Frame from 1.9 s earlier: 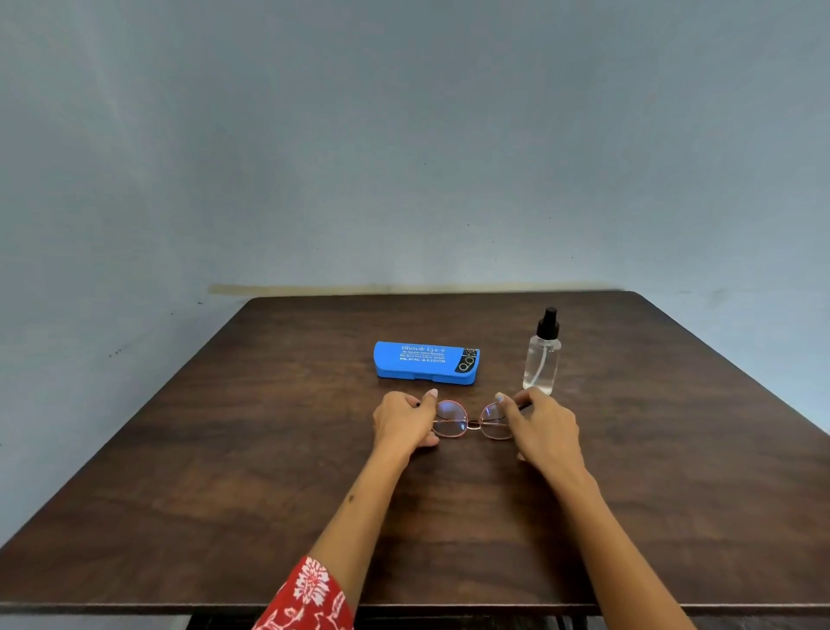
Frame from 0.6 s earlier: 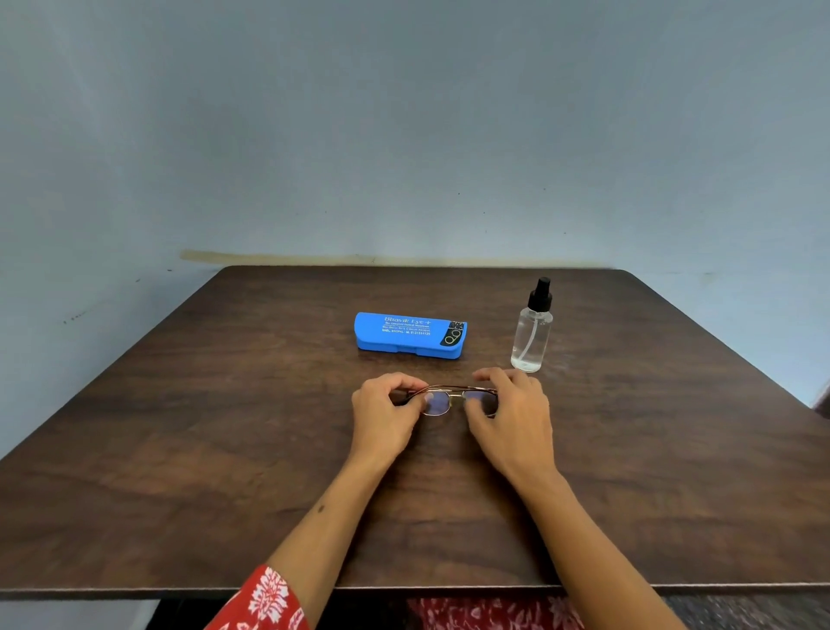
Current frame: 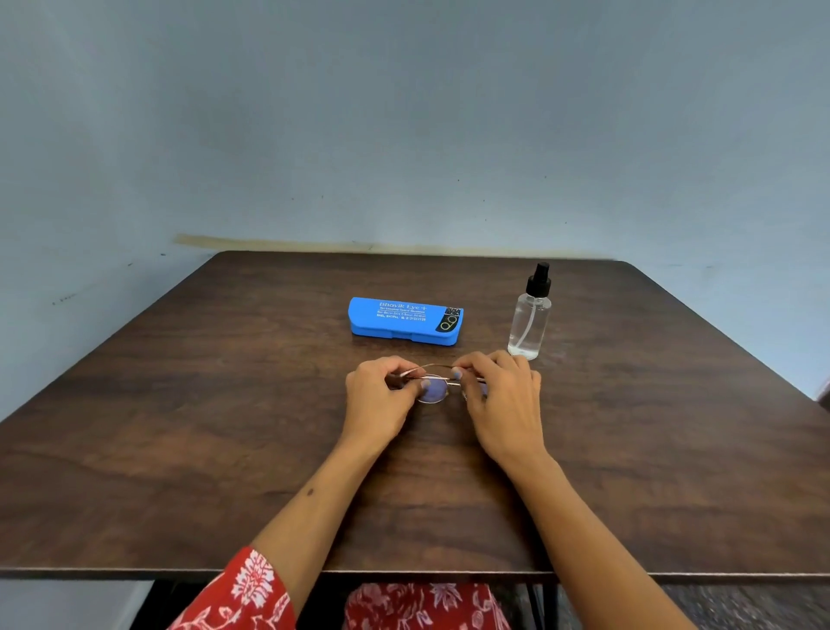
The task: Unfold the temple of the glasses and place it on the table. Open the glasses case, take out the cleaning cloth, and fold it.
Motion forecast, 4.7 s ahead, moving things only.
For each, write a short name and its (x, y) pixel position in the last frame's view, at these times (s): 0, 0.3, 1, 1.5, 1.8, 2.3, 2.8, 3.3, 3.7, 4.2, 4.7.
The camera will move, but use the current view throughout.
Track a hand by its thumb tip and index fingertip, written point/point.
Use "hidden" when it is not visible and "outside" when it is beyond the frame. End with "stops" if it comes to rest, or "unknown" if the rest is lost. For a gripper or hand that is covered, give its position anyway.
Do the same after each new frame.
metal-framed glasses: (454, 383) (454, 387) (462, 394) (476, 395) stops
blue glasses case: (406, 321) (406, 321) (406, 321) (406, 321) (406, 321) (406, 321) (406, 321) (391, 325) (357, 336) stops
left hand: (425, 380)/(427, 372) (429, 379)/(427, 373) (430, 371)/(429, 373) (432, 373)/(426, 376) (441, 375)/(428, 369) (381, 358)/(354, 326) (362, 357)/(330, 310) (359, 353)/(315, 299) (335, 357)/(313, 309) (333, 360)/(313, 312) (337, 367)/(317, 311)
right hand: (459, 366)/(454, 366) (488, 353)/(481, 350) (537, 344)/(531, 335) (551, 346)/(544, 340) (551, 346)/(544, 341) (517, 337)/(555, 297) (373, 335)/(380, 293) (363, 345)/(379, 293) (344, 344)/(346, 317) (334, 344)/(335, 318) (350, 306)/(343, 300)

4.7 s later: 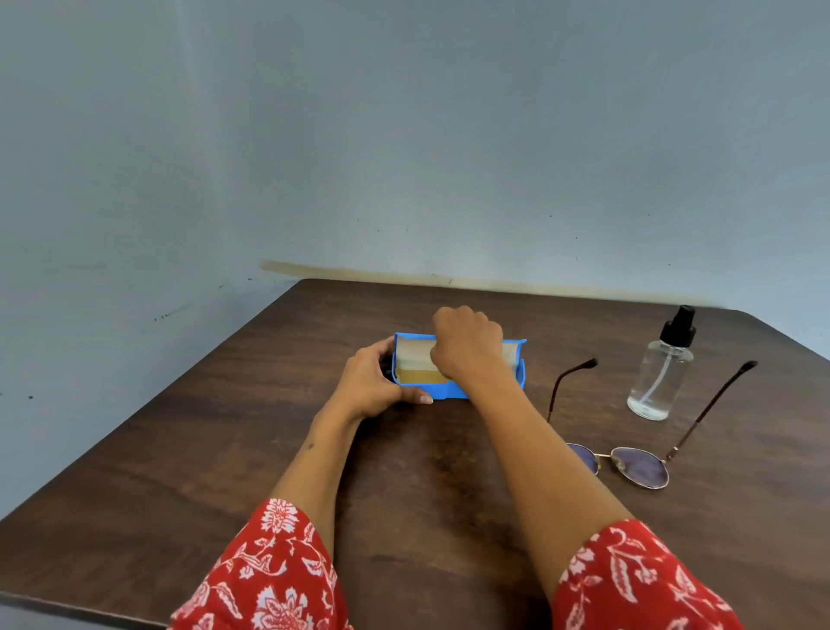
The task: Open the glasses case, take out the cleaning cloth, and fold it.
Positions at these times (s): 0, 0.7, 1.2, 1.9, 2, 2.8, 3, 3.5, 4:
yellow cleaning cloth: (428, 377) (428, 377) (428, 377) (438, 373) (438, 373) (444, 346) (452, 334) (490, 384) (548, 516)
left hand: (430, 406)/(407, 342) (438, 404)/(402, 343) (441, 403)/(406, 344) (433, 399)/(403, 340) (436, 397)/(402, 338) (428, 394)/(409, 342) (427, 391)/(402, 336) (407, 387)/(370, 324) (566, 544)/(566, 520)
right hand: (450, 340)/(442, 332) (439, 326)/(446, 306) (480, 361)/(483, 352) (479, 362)/(484, 353) (481, 362)/(481, 355) (460, 314)/(467, 308) (464, 300)/(470, 295) (484, 320)/(490, 320) (527, 409)/(534, 388)

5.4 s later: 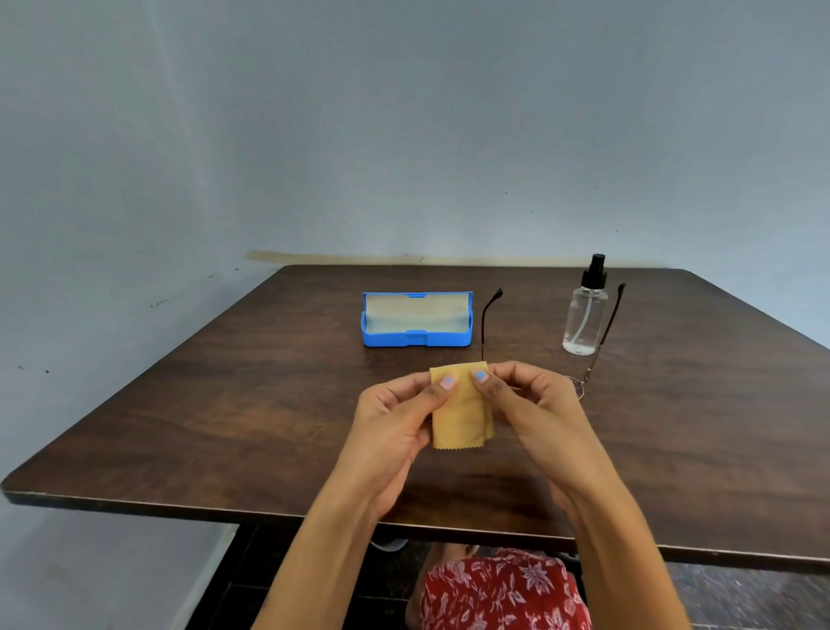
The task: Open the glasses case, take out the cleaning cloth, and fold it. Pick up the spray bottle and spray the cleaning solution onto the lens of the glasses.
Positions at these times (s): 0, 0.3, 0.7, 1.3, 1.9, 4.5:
yellow cleaning cloth: (460, 408) (466, 410) (463, 410) (455, 418) (448, 435) (449, 434)
clear spray bottle with black nozzle: (586, 308) (586, 308) (586, 308) (586, 308) (586, 308) (595, 378)
left hand: (454, 384)/(465, 369) (457, 396)/(460, 375) (457, 410)/(452, 375) (444, 385)/(436, 382) (437, 420)/(445, 406) (571, 368)/(581, 366)
right hand: (473, 373)/(460, 376) (476, 370)/(467, 378) (470, 409)/(481, 372) (478, 410)/(459, 405) (450, 432)/(442, 422) (579, 381)/(600, 352)

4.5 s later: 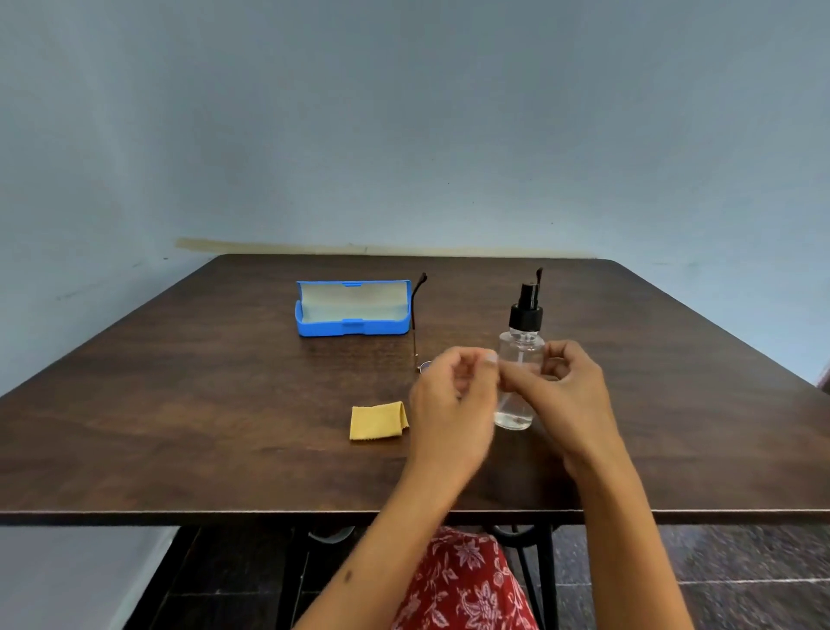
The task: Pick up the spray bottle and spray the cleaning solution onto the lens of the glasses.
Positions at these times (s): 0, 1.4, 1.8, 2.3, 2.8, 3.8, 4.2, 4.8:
metal-framed glasses: (424, 366) (433, 312) (420, 305) (406, 302) stops
clear spray bottle with black nozzle: (520, 361) (500, 348) (455, 339) (442, 339) (435, 336) (500, 325) (533, 298) (528, 299)
left hand: (490, 351)/(500, 349) (394, 318)/(396, 309) (389, 305)/(388, 296) (385, 300)/(383, 290) (380, 298)/(380, 290) (372, 299)/(372, 288) (366, 298)/(364, 287) (368, 301)/(365, 292)
right hand: (499, 364)/(519, 335) (472, 320)/(469, 280) (442, 343)/(424, 273) (430, 336)/(415, 278) (424, 335)/(407, 257) (481, 331)/(488, 261) (512, 284)/(536, 276) (501, 293)/(534, 280)

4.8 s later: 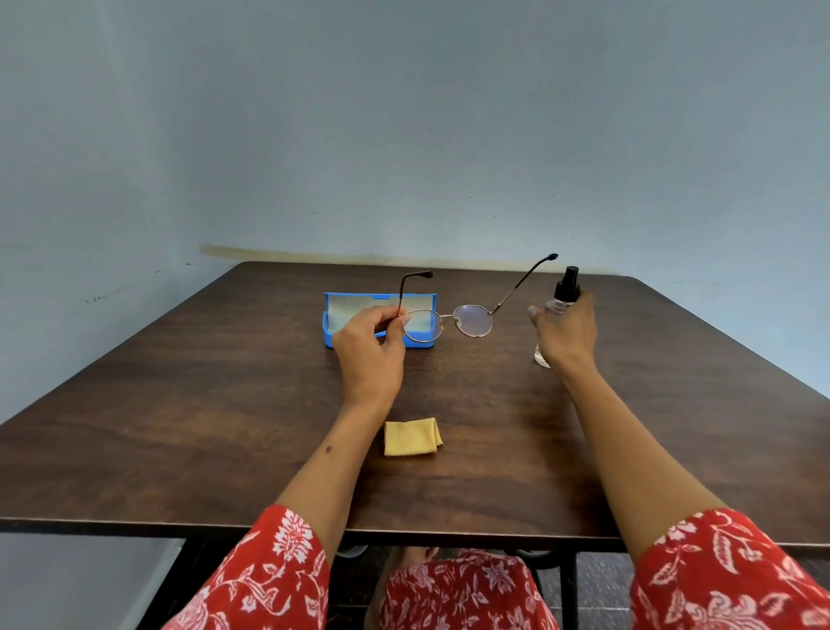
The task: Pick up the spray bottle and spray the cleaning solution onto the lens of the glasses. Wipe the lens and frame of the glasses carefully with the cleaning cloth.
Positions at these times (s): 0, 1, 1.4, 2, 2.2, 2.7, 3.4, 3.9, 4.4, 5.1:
metal-framed glasses: (447, 316) (438, 320) (435, 312) (431, 314) (431, 313) (431, 313) (431, 312) (433, 319) (430, 317) (427, 316)
yellow cleaning cloth: (411, 436) (428, 402) (454, 288) (404, 325) (409, 324) (404, 329) (412, 327) (408, 334) stops
right hand: (530, 308)/(563, 296) (419, 403)/(429, 392) (453, 292)/(450, 282) (415, 346)/(406, 335) (416, 345)/(411, 338) (410, 351)/(403, 336) (420, 362)/(417, 336) (413, 355)/(406, 333) (414, 368)/(408, 338) (415, 358)/(407, 339)

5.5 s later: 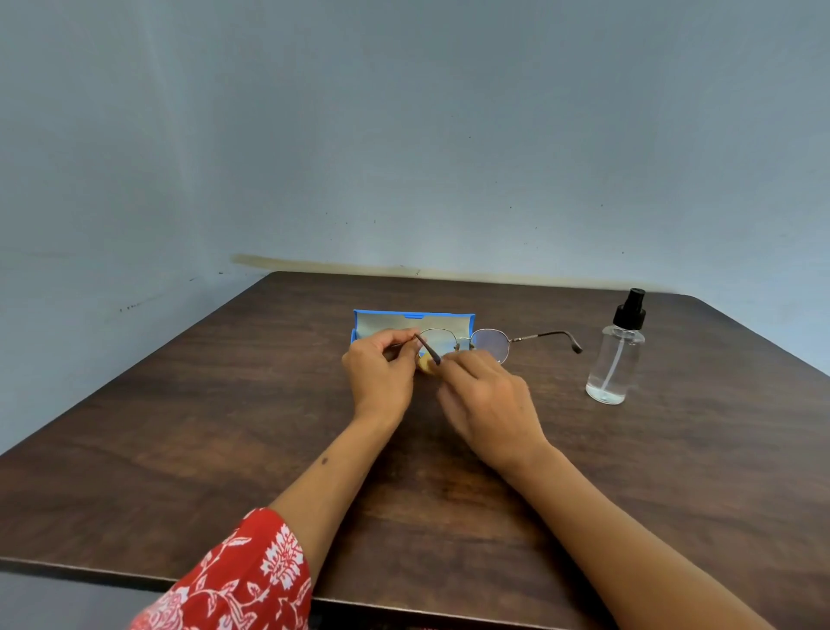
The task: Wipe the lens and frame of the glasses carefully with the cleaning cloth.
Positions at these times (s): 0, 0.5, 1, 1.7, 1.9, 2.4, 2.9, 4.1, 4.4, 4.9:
yellow cleaning cloth: (429, 364) (449, 336) (449, 343) (453, 330) (446, 338) (459, 322) (449, 332) (449, 333) (455, 323) (451, 333)
right hand: (448, 378)/(436, 366) (455, 372)/(447, 347) (451, 371)/(442, 352) (467, 377)/(457, 345) (458, 370)/(450, 349) (471, 388)/(463, 346) (464, 385)/(455, 346) (460, 369)/(448, 347) (465, 370)/(461, 340) (459, 366)/(449, 349)

